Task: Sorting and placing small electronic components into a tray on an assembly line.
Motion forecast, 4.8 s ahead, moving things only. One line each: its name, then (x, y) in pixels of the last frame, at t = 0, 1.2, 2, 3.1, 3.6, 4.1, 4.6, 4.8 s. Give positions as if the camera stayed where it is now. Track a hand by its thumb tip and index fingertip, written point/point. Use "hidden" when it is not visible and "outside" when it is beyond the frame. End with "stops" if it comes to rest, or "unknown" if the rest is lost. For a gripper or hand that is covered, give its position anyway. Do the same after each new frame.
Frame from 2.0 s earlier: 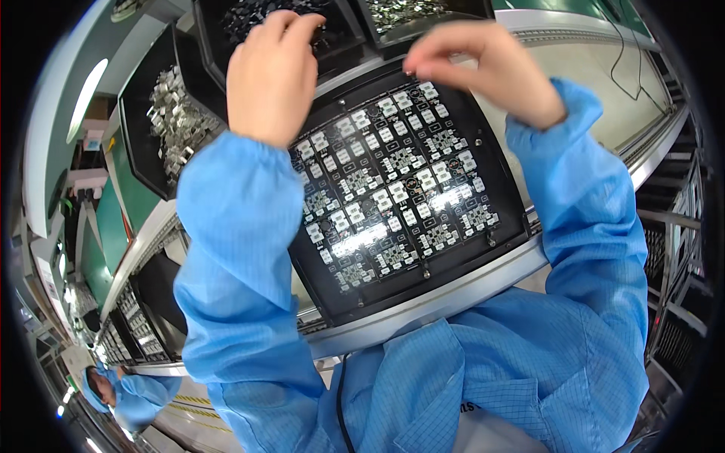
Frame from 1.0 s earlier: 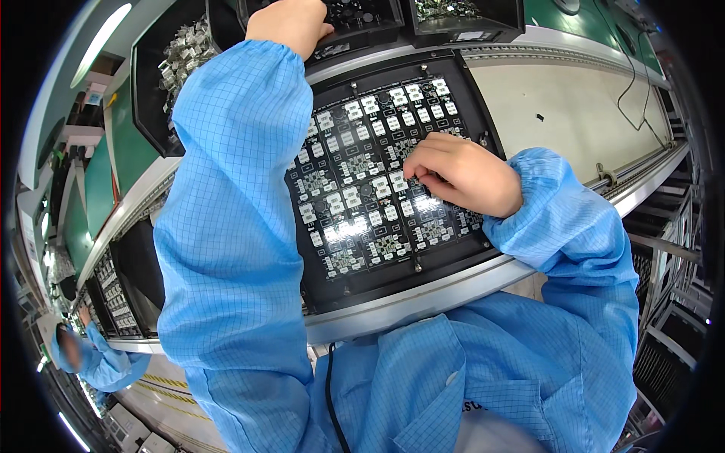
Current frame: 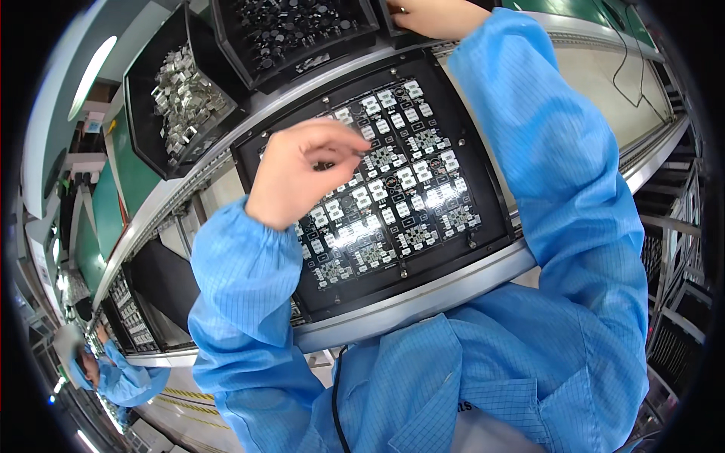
small round black component: (361, 153) (380, 188) (378, 184) hidden hidden hidden hidden hidden
left hand: (354, 164)/(367, 146) (370, 196)/(378, 183) (367, 200)/(374, 185) (329, 27)/(328, 30) (325, 23)/(326, 22) (367, 6)/(368, 1) (383, 99)/(385, 85) (377, 103)/(381, 90)
right hand: (399, 18)/(393, 17) (422, 3)/outside (424, 4)/outside (406, 96)/(397, 95) (402, 94)/(393, 89) (406, 89)/(395, 79) (446, 10)/(435, 3) (446, 4)/outside

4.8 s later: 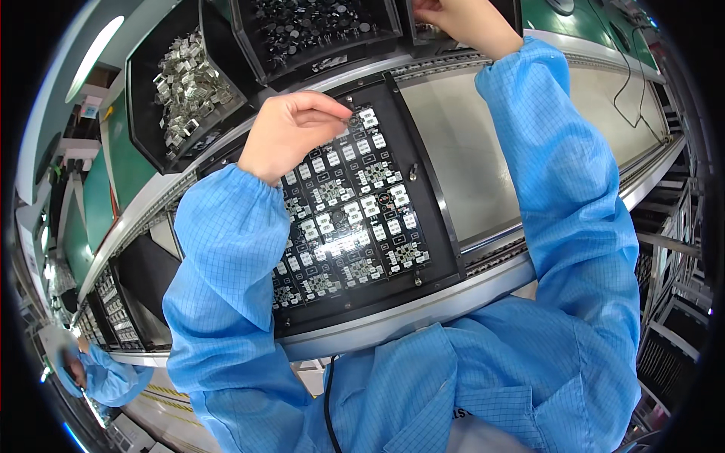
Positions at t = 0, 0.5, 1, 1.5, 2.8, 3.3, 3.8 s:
left hand: (341, 128)/(347, 114) (339, 126)/(353, 113) (332, 136)/(354, 119) (331, 58)/(341, 48) (357, 38)/(368, 10) (360, 206)/(367, 186) (353, 205)/(367, 185)
right hand: (426, 19)/(421, 15) (441, 4)/outside (446, 5)/outside (440, 34)/(424, 26) (383, 201)/(364, 194) (432, 157)/(412, 140) (429, 164)/(412, 148)

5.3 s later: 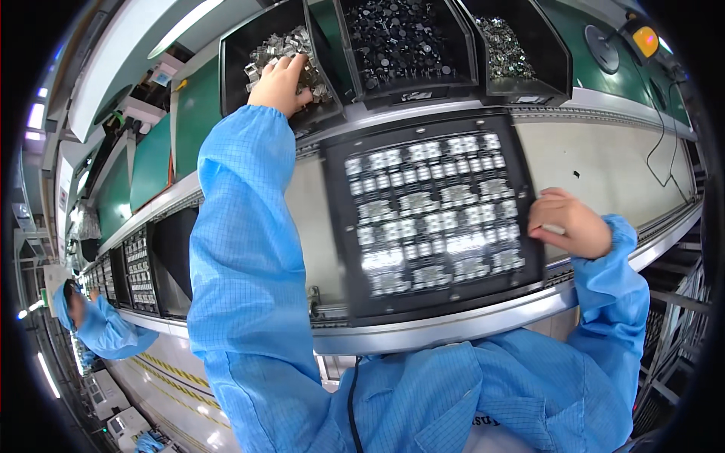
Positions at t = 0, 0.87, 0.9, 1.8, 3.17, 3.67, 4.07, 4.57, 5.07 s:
black carrier tray with circuit boards: (434, 213) (440, 215) (440, 214) (387, 224) (583, 200) (609, 241) (603, 267) (522, 248) (527, 247)
handful of silver metal connectors: hidden hidden hidden (277, 253) (249, 278) hidden hidden hidden hidden
left hand: (307, 91)/(305, 57) (187, 97)/(192, 84) (187, 100)/(193, 87) (272, 224)/(283, 227) (258, 266)/(268, 270) (308, 273)/(321, 271) (340, 312)/(358, 314) (350, 315)/(356, 314) (355, 301)/(363, 301)
right hand: (538, 238)/(536, 235) (531, 210)/(530, 209) (531, 211)/(531, 210) (410, 198)/(400, 191) (619, 172)/(626, 157) (642, 178)/(648, 167) (661, 198)/(660, 175) (569, 189)/(580, 176) (592, 203)/(603, 190)

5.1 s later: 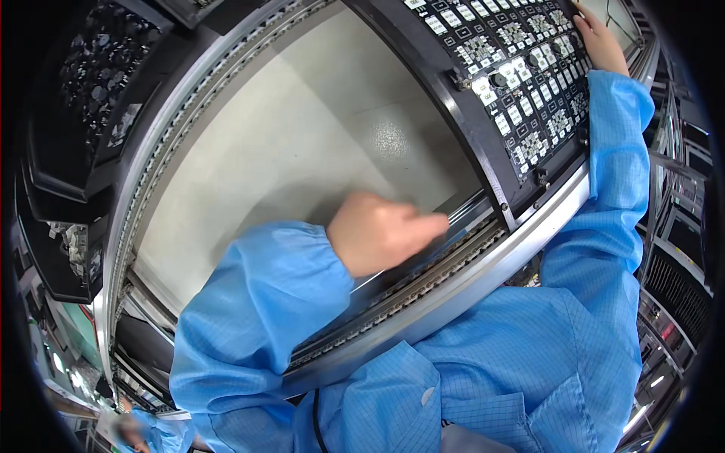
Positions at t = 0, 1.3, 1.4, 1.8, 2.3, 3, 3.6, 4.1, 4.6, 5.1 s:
black carrier tray with circuit boards: (519, 74) (527, 222) (527, 222) (533, 136) (507, 145) stops
handful of silver metal connectors: hidden (372, 365) (291, 327) (350, 273) (354, 290) (365, 289) (370, 291) (331, 310) (341, 326) (338, 317)
silver metal USB connector: hidden (404, 337) (429, 323) outside outside (327, 18) (330, 21) (340, 220) (366, 266) (349, 175)
left hand: (421, 237)/(434, 230) (363, 327)/(405, 270) (313, 300)/(313, 227) (381, 264)/(366, 196) (317, 249)/(376, 214) (351, 265)/(360, 231) (362, 263)/(367, 228) (332, 264)/(350, 245) (350, 283)/(365, 259) (331, 263)/(351, 248)
right hand: (576, 19)/(577, 8) (430, 360)/(424, 364) (450, 322)/(464, 316) (535, 29)/outside outside (354, 18)/(283, 7) (356, 25)/(295, 12) (393, 200)/(262, 182) (401, 265)/(326, 280) (386, 144)/(330, 164)

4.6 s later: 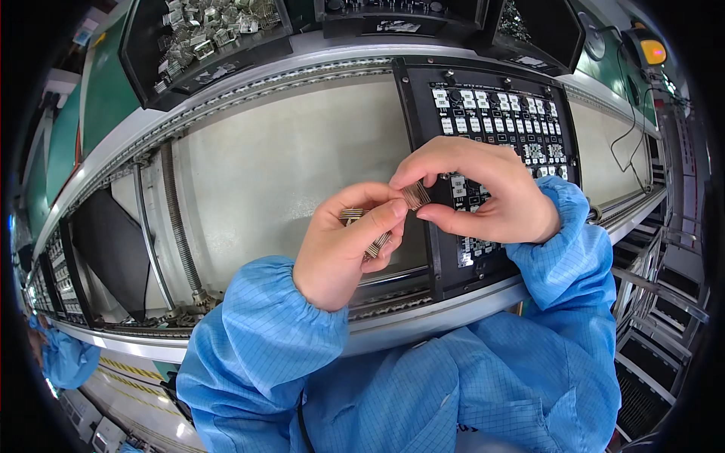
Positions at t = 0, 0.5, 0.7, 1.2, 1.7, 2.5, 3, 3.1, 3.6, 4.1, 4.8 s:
handful of silver metal connectors: (368, 233) (369, 227) (369, 228) (377, 231) (378, 232) (383, 235) (380, 234) (380, 235) (375, 223) (392, 237) (348, 220)
silver metal USB connector: (415, 196) (437, 151) (441, 89) (436, 95) (431, 95) (426, 98) (421, 103) (421, 104) (415, 102) (453, 107) (453, 107)
left hand: (399, 202)/(406, 203) (396, 188)/(403, 193) (384, 187)/(396, 190) (393, 196)/(402, 199) (392, 194)/(402, 200) (398, 196)/(409, 200) (396, 191)/(405, 199) (393, 192)/(404, 198) (375, 190)/(391, 174) (403, 199)/(414, 172) (347, 186)/(348, 169)
right hand: (428, 208)/(405, 181) (452, 153)/(439, 141) (455, 96)/(440, 77) (449, 103)/(430, 78) (441, 101)/(428, 81) (435, 104)/(421, 87) (428, 108)/(414, 94) (430, 107)/(415, 92) (428, 104)/(418, 88) (435, 224)/(423, 202) (489, 214)/(481, 204)

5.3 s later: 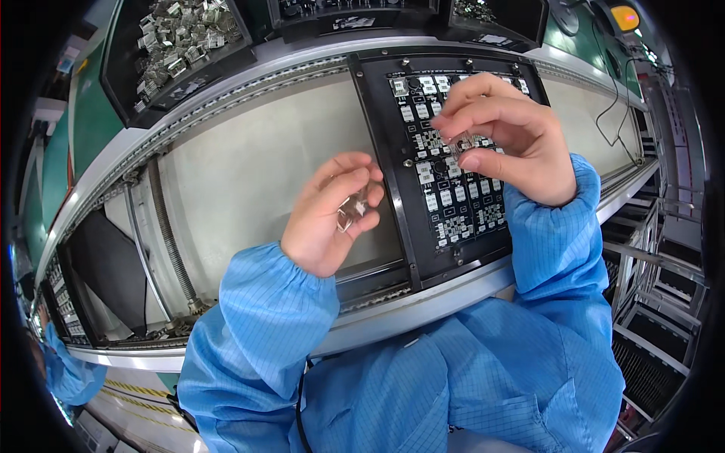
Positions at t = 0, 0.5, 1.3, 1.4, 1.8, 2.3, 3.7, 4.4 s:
handful of silver metal connectors: (353, 208) (334, 215) (330, 215) (331, 215) (331, 217) (332, 217) (385, 240) (376, 227)
silver metal USB connector: (460, 145) (429, 169) (408, 178) (409, 179) (403, 184) (397, 195) hidden hidden
left hand: (355, 169)/(363, 160) (315, 177)/(350, 174) (310, 178)/(346, 170) (312, 177)/(347, 171) (311, 178)/(348, 170) (313, 177)/(349, 171) (392, 202)/(395, 181) (414, 228)/(409, 187)
right hand: (460, 161)/(444, 132) (433, 182)/(416, 164) (420, 186)/(392, 159) (421, 187)/(392, 160) (416, 192)/(386, 167) (414, 202)/(384, 176) (416, 224)/(411, 183) (432, 223)/(429, 177)

